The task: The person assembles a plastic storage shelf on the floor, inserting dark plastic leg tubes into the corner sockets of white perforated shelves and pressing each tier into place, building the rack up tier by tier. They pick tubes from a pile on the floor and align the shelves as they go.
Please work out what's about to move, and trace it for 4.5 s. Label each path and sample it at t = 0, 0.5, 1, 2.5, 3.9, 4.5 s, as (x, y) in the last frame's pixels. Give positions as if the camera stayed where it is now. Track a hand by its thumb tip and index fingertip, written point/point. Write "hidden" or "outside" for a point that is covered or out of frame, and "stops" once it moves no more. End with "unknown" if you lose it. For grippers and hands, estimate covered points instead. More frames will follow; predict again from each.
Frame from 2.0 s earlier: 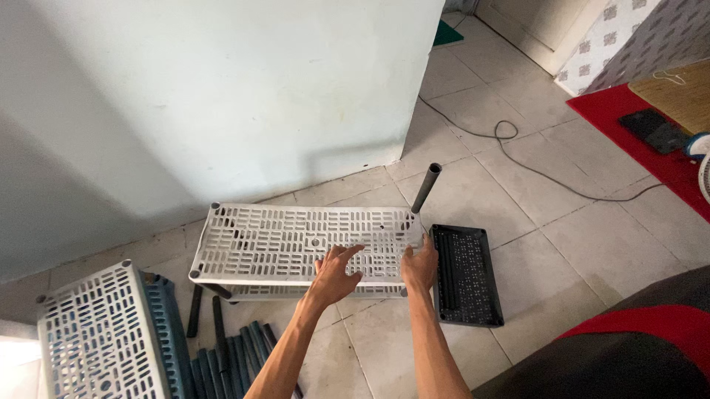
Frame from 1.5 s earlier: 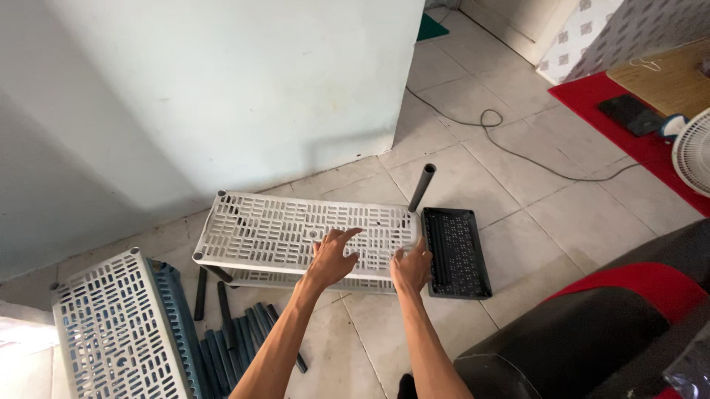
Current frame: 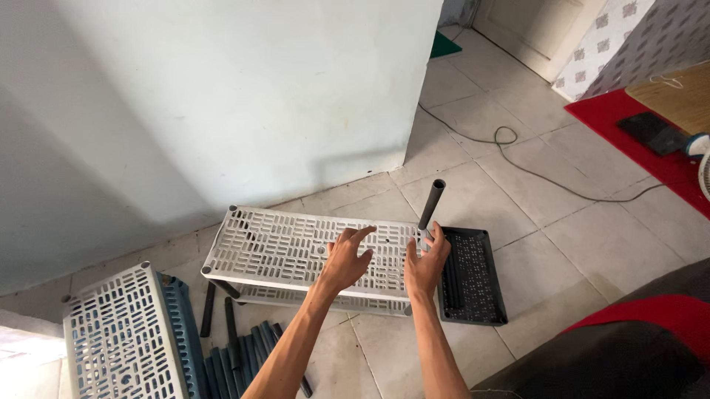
dark plastic leg tube: (432, 204) (432, 204) (430, 204) (442, 200) (335, 276) (375, 240)
left hand: (371, 252)/(374, 227) (368, 258)/(370, 233) (370, 282)/(366, 249) (376, 283)/(363, 247) (267, 290)/(245, 265) (306, 282)/(284, 254)
right hand: (410, 239)/(436, 222) (410, 222)/(442, 208) (420, 216)/(424, 215) (423, 196)/(421, 217) (334, 289)/(344, 280) (371, 256)/(380, 255)

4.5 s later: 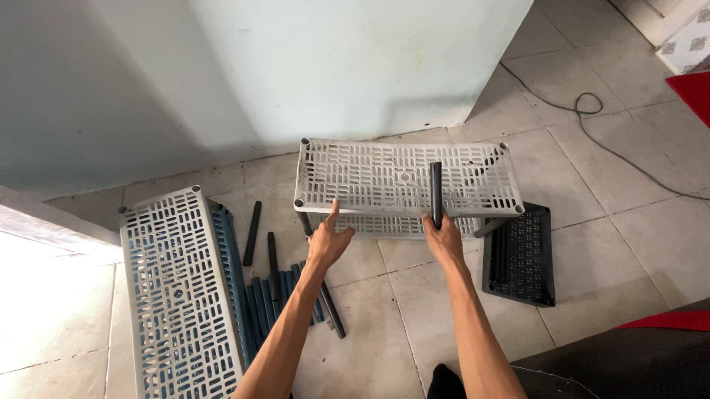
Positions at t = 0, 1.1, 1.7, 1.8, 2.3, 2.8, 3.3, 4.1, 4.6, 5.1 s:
dark plastic leg tube: (436, 199) (311, 264) (315, 280) (311, 282) (313, 285) (320, 298) stops
left hand: (353, 230)/(333, 198) (278, 267)/(269, 239) (275, 272)/(266, 246) (276, 274)/(267, 246) (279, 273)/(268, 246) (303, 254)/(289, 228) (323, 220)/(318, 207) (317, 228)/(309, 215) (305, 214)/(282, 185) (315, 219)/(302, 193)
right hand: (424, 215)/(431, 216) (330, 271)/(337, 264) (329, 293)/(337, 294) (323, 293)/(331, 290) (322, 296)/(333, 285) (341, 264)/(353, 246) (441, 213)/(430, 210) (430, 216)/(427, 211) (361, 220)/(359, 194) (371, 223)/(366, 202)

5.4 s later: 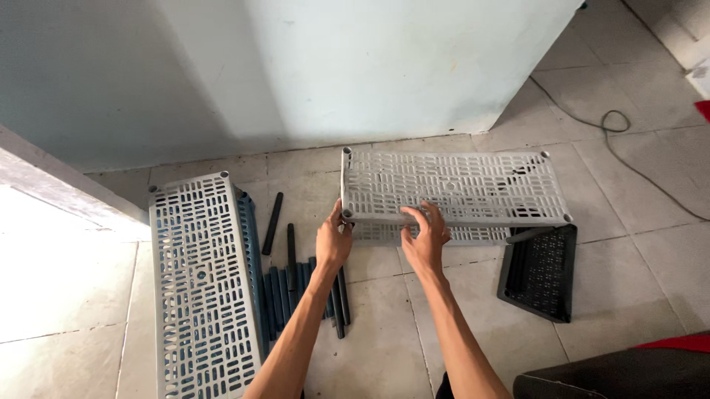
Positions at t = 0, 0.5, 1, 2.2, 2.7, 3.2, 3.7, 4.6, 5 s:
white perforated two-tier rack: (451, 191) (450, 189) (451, 184) (468, 188) (468, 188) (466, 189) (475, 188) (474, 190) (462, 183)
left hand: (348, 225)/(337, 198) (350, 232)/(337, 205) (366, 238)/(352, 212) (399, 267)/(390, 250) (393, 268)/(388, 254) (355, 240)/(358, 231) (363, 223)/(355, 211) (376, 203)/(374, 206) (398, 240)/(375, 221)
right hand: (406, 229)/(404, 211) (416, 226)/(454, 211) (429, 220)/(464, 200) (422, 238)/(466, 232) (422, 243)/(463, 235) (399, 246)/(422, 232) (429, 253)/(446, 245) (423, 255)/(452, 246) (405, 246)/(409, 242)

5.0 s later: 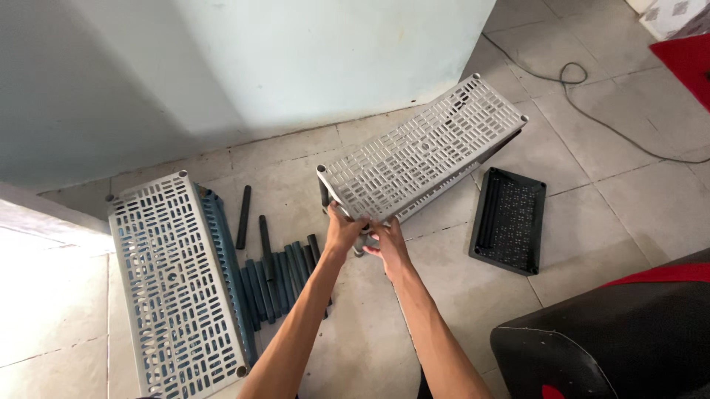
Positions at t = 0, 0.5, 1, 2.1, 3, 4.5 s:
white perforated two-tier rack: (423, 152) (401, 156) (397, 160) (383, 174) (352, 177) (330, 167)
left hand: (365, 217)/(342, 201) (314, 206)/(299, 185) (321, 216)/(294, 204) (346, 210)/(338, 206) (349, 213)/(343, 205) (388, 227)/(370, 222)
right hand: (373, 222)/(378, 217) (413, 195)/(423, 189) (406, 187)/(402, 187) (431, 201)/(424, 203) (391, 213)/(381, 218) (412, 231)/(401, 235)

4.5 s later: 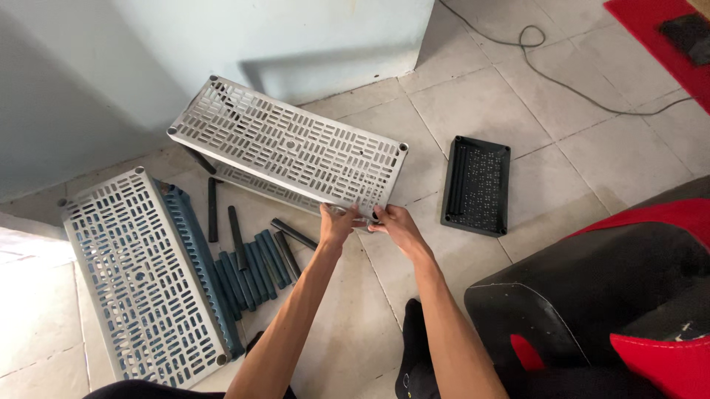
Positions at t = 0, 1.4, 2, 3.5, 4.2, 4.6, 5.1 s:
white perforated two-tier rack: (291, 149) (277, 144) (271, 148) (287, 152) (301, 153) (322, 151) (322, 151)
left hand: (355, 205)/(338, 202) (322, 201)/(277, 190) (365, 214)/(363, 173) (309, 211)/(303, 186) (323, 219)/(327, 188) (329, 222)/(332, 180) (326, 222)/(328, 178)
right hand: (377, 205)/(368, 211) (356, 215)/(349, 222) (379, 167)/(371, 169) (374, 187)/(382, 177) (383, 195)/(414, 171) (387, 190)/(421, 166) (388, 194)/(387, 185)

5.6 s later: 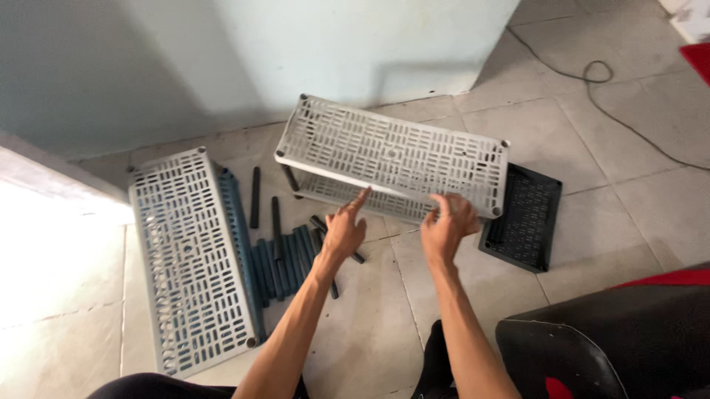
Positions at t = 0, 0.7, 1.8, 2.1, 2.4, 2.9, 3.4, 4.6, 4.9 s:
dark plastic leg tube: (339, 241) (317, 234) (371, 230) (419, 218) (435, 207) (434, 199) (414, 201) (528, 197) (528, 201)
left hand: (361, 224)/(367, 188) (289, 237)/(290, 216) (327, 235)/(331, 216) (359, 221)/(366, 203) (371, 210)/(381, 192) (345, 183)/(343, 168) (328, 185)/(330, 176) (428, 230)/(445, 207) (422, 227)/(446, 206)
right hand: (434, 210)/(432, 198) (331, 251)/(332, 235) (368, 246)/(373, 244) (397, 224)/(399, 229) (406, 214)/(406, 215) (411, 217)/(425, 190) (399, 223)/(398, 206) (494, 195)/(498, 197) (489, 202)/(492, 201)

